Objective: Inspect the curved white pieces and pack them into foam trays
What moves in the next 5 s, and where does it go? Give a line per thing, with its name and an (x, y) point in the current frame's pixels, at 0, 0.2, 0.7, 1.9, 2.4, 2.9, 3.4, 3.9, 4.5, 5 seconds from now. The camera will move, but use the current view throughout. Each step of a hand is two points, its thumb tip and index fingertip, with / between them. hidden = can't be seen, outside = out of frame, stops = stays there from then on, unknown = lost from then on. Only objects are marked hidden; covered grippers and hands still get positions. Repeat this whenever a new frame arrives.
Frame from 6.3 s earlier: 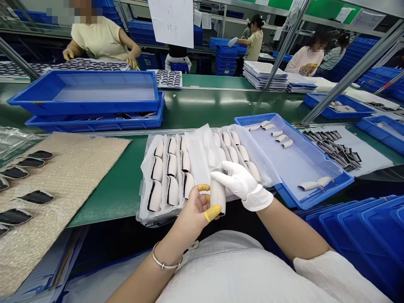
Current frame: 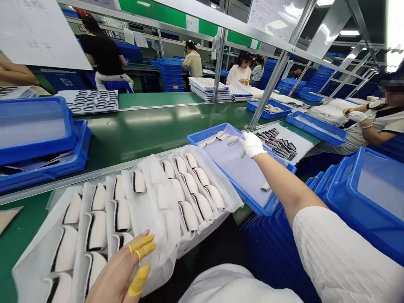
pair of curved white pieces: (237, 143) (201, 172) (149, 263) (145, 282) (156, 284) (156, 286) (157, 287) (155, 294) (154, 286) (149, 292)
right hand: (238, 143)/(239, 142) (207, 160)/(208, 158) (168, 224)/(169, 207) outside/(148, 229) (162, 229)/(166, 229) (151, 249)/(161, 246) (155, 238)/(170, 244) (151, 244)/(155, 233) outside/(138, 264) outside/(140, 258)

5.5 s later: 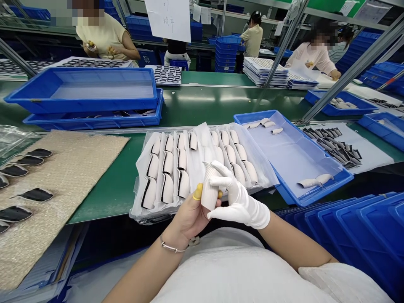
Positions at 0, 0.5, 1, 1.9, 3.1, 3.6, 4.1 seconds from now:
pair of curved white pieces: (210, 189) (217, 192) (216, 188) (215, 193) (207, 154) (196, 160) (196, 160)
left hand: (203, 182)/(218, 189) (212, 188)/(219, 191) (215, 187)/(213, 188) (218, 191)/(209, 192) (217, 197)/(215, 184) (218, 206)/(219, 191) (218, 205)/(219, 192)
right hand: (210, 216)/(210, 182) (220, 167)/(224, 155) (208, 192)/(215, 171) (216, 173)/(222, 181) (202, 143)/(210, 149) (189, 153)/(195, 154) (191, 152)/(194, 151)

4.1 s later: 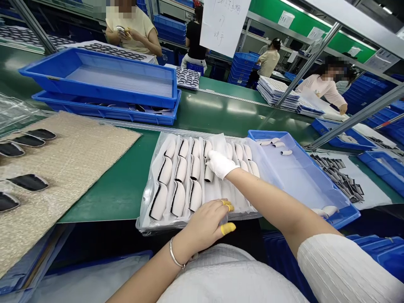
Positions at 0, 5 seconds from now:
right hand: (205, 162)/(207, 161) (295, 149)/(295, 150)

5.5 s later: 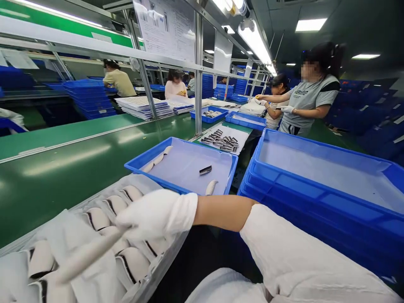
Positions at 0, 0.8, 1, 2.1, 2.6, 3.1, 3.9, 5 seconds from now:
pair of curved white pieces: (88, 254) outside outside outside outside outside outside outside
right hand: (125, 230)/(135, 226) (94, 290)/(115, 277) outside/(110, 296) outside/(109, 293) (92, 286)/(107, 288) outside/(91, 287) outside outside

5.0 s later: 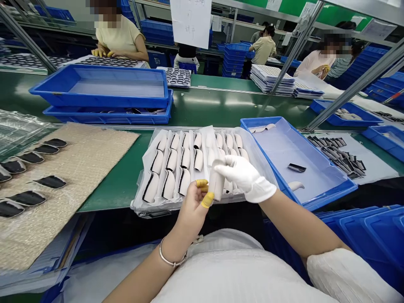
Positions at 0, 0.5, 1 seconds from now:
pair of curved white pieces: (217, 179) (200, 182) (201, 182)
left hand: (213, 191)/(208, 184) (216, 215)/(219, 213) (210, 213)/(212, 214)
right hand: (215, 164)/(223, 169) (191, 174)/(201, 172) (198, 175)/(198, 174)

